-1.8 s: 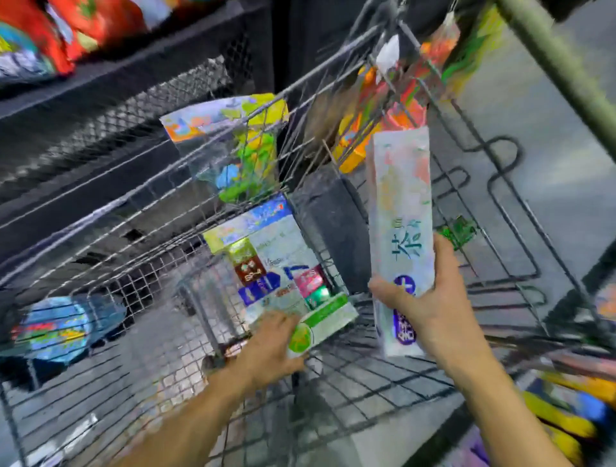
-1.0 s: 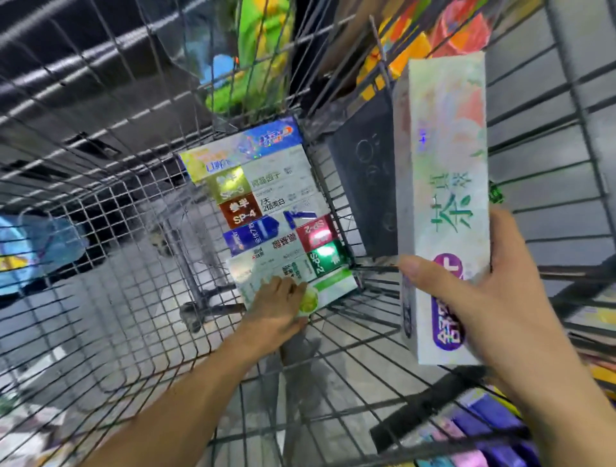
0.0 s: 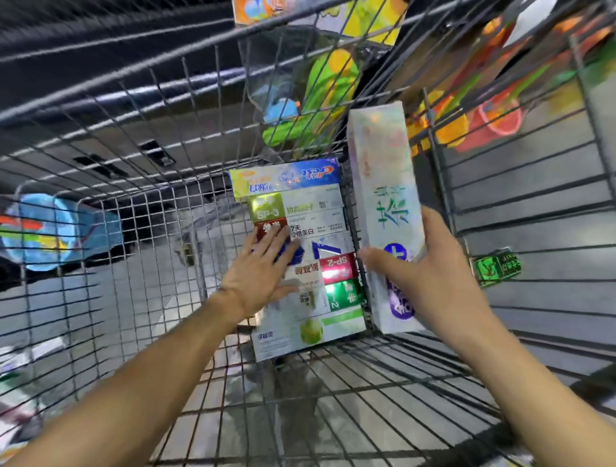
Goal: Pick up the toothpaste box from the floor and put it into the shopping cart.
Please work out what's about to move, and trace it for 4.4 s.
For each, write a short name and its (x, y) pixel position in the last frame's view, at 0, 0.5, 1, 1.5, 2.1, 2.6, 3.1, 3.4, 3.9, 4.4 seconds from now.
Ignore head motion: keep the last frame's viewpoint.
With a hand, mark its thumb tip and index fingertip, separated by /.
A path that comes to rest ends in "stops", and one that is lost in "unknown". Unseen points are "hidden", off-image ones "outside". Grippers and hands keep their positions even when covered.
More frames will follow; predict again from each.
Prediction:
pastel tea toothpaste box with purple logo: (390, 214) (294, 193) (285, 169) (294, 175) stops
left hand: (301, 280)/(297, 232) (257, 246)/(239, 205) (242, 233)/(225, 192) (237, 183)/(206, 121) unknown
right hand: (358, 253)/(382, 218) (308, 226)/(308, 181) (306, 185)/(295, 148) (300, 164)/(316, 130) unknown

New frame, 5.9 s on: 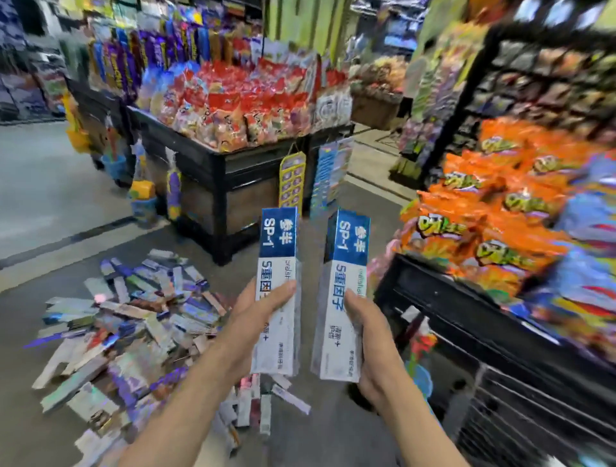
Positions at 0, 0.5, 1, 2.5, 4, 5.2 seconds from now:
teal and white SP-1 toothpaste box: (277, 291) (552, 413) outside outside outside hidden
teal and white SP-1 toothpaste box: (343, 295) outside outside outside outside hidden
left hand: (299, 286)/(293, 279) outside/(569, 397) outside outside outside (239, 416)/(214, 380)
right hand: (337, 295)/(327, 292) outside outside outside outside (345, 391)/(338, 356)

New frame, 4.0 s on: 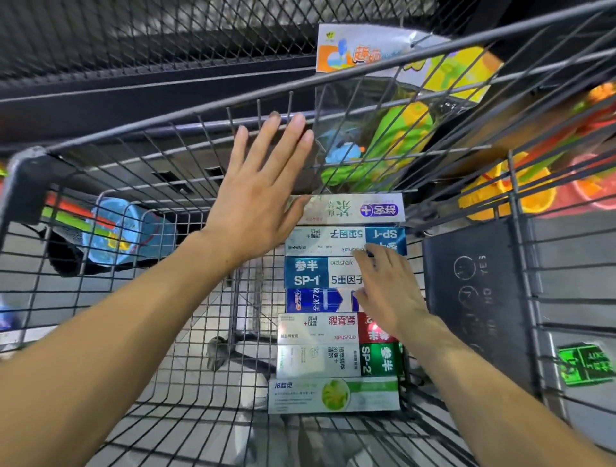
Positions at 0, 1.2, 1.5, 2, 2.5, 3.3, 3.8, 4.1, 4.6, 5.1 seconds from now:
white toothpaste box with orange picture and round blue logo: hidden hidden hidden (22, 429) (22, 429) (22, 429) (21, 428) outside outside hidden

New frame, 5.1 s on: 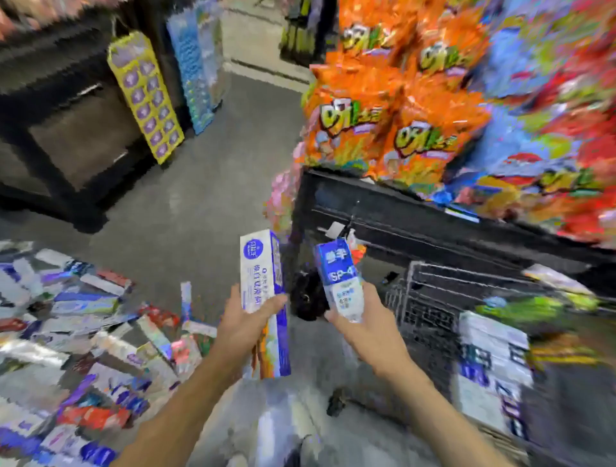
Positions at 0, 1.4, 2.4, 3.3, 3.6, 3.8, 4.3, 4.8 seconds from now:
white toothpaste box with orange picture and round blue logo: (264, 304) (503, 387) (498, 383) stops
dark blue and white SP-4 toothpaste box: (343, 287) outside (583, 408) (499, 403) (504, 404) stops
left hand: (288, 299)/(269, 287) (508, 403)/(505, 377) (488, 375)/(481, 356) (494, 372)/(484, 353) (493, 375)/(484, 352) (500, 375)/(485, 350) (433, 354)/(412, 328) (187, 424)/(161, 410)
right hand: (328, 314)/(344, 288) outside (595, 430)/(574, 400) (510, 420)/(507, 389) (513, 416)/(511, 380) (517, 408)/(517, 377) (470, 357)/(469, 334) (261, 376)/(271, 329)

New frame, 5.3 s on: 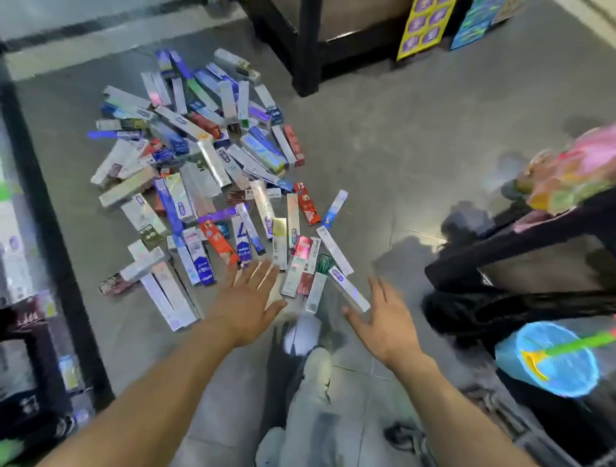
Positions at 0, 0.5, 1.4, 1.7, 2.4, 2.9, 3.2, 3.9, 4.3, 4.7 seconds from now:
green and white SP-2 toothpaste box: (319, 284) (319, 284) (319, 284) (318, 290) (334, 266) (600, 228) outside outside outside outside
white and purple toothpaste box: (349, 289) (349, 289) (347, 291) (353, 292) (366, 276) outside hidden hidden hidden hidden
left hand: (286, 296)/(276, 259) (318, 267)/(315, 248) (328, 281)/(317, 259) (329, 286)/(318, 265) (334, 259)/(338, 260) outside unknown
right hand: (346, 303)/(372, 273) (343, 288)/(360, 273) (343, 288)/(346, 291) (349, 289)/(349, 290) (364, 274)/(360, 272) outside unknown

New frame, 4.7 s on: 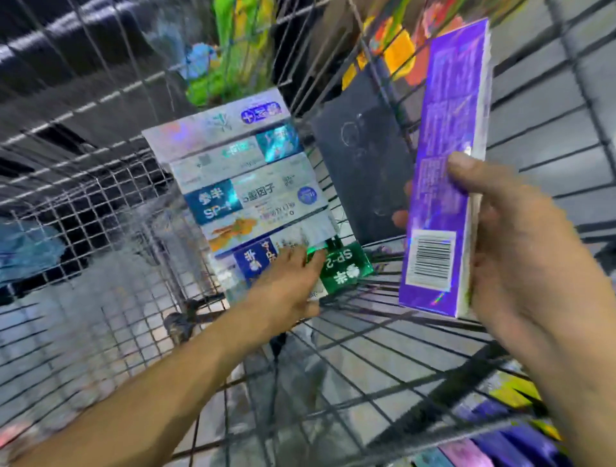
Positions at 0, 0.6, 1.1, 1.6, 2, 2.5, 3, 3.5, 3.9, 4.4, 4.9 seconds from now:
green and white SP-2 toothpaste box: (308, 281) (294, 267) (296, 264) (296, 264) (296, 264) (296, 264) hidden hidden hidden hidden hidden
white and purple toothpaste box: (447, 168) (403, 198) (296, 297) (308, 302) (312, 302) (312, 302) hidden hidden hidden hidden hidden
left hand: (314, 301)/(317, 244) (299, 284)/(296, 249) (227, 277)/(223, 240) (228, 281)/(222, 236) (232, 291)/(225, 245) (183, 320)/(164, 265) unknown
right hand: (428, 186)/(407, 166) (382, 205)/(384, 186) (313, 316)/(281, 272) (322, 294)/(296, 286) (325, 297)/(299, 262) (280, 290)/(260, 246) outside unknown

